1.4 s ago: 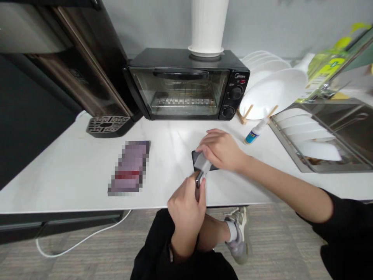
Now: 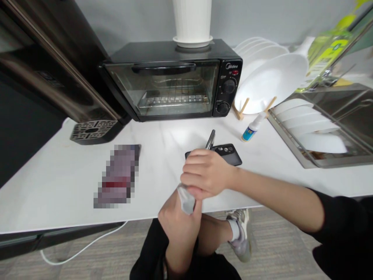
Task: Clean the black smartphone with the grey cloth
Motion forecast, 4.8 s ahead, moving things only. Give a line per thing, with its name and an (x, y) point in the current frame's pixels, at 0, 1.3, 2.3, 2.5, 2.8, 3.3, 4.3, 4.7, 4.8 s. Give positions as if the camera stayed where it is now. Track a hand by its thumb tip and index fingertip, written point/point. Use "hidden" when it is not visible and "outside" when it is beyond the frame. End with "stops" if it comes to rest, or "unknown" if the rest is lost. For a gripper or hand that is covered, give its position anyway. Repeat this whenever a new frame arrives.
black smartphone: (202, 163) (198, 168) (199, 171) (204, 160) (204, 159) (204, 163) (199, 170) (199, 170) (199, 158)
grey cloth: (186, 198) (192, 177) (204, 155) (190, 188) (186, 204) (192, 186) (200, 162) (199, 167) (182, 204)
left hand: (195, 188)/(190, 192) (195, 187)/(190, 189) (195, 187)/(193, 183) (193, 188)/(192, 189) (194, 189)/(191, 194) (195, 188)/(191, 190) (196, 187)/(190, 186) (195, 188)/(189, 187) (194, 188)/(189, 193)
right hand: (188, 175)/(190, 173) (191, 162)/(190, 163) (199, 148)/(192, 153) (192, 167)/(187, 168) (190, 176)/(185, 174) (191, 166)/(190, 167) (196, 150)/(192, 155) (194, 153)/(191, 159) (185, 173)/(186, 173)

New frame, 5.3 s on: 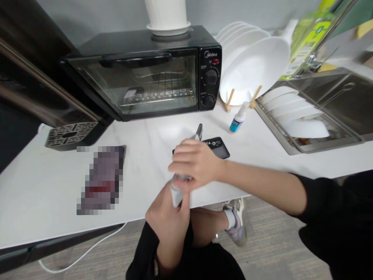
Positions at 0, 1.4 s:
black smartphone: (191, 152) (186, 166)
grey cloth: (177, 191) (187, 148)
left hand: (182, 185)/(179, 189) (184, 184)/(177, 181)
right hand: (172, 167)/(176, 167) (181, 140)/(182, 149)

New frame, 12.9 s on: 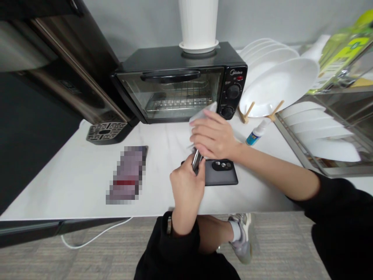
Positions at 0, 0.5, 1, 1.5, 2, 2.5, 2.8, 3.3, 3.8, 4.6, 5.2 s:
black smartphone: (199, 155) (197, 152) (207, 134) (195, 150) (197, 145) (200, 141) (198, 142) (197, 152) (199, 148) (202, 141) (207, 136)
grey cloth: (201, 121) (200, 135) (191, 145) (201, 129) (190, 150) (189, 148) (188, 150) (204, 134) (187, 159) (187, 156) (196, 138)
right hand: (197, 145)/(192, 142) (195, 160)/(183, 138) (189, 189)/(172, 164) (190, 173)/(177, 139) (191, 190)/(173, 161) (192, 178)/(174, 156) (193, 172)/(178, 150) (196, 166)/(185, 142) (190, 179)/(177, 156) (188, 150)/(185, 149) (188, 153)/(188, 153)

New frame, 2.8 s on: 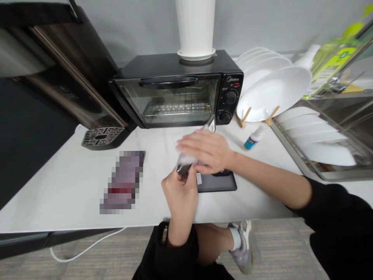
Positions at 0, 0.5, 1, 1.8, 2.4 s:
black smartphone: (197, 148) (195, 158) (197, 154) (201, 148) (206, 142)
grey cloth: (186, 157) (203, 141) (186, 166) (185, 164) (194, 145)
right hand: (192, 180)/(176, 157) (195, 173)/(183, 148) (189, 187)/(175, 163) (187, 158)/(184, 156) (186, 161)/(187, 160)

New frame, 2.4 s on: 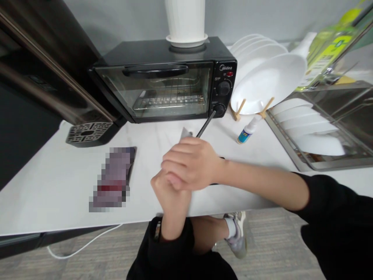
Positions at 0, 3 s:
black smartphone: (199, 135) (192, 158)
grey cloth: (186, 138) (177, 157)
left hand: (186, 162)/(187, 172) (195, 165)/(194, 170)
right hand: (177, 155)/(179, 154) (172, 146)/(174, 146)

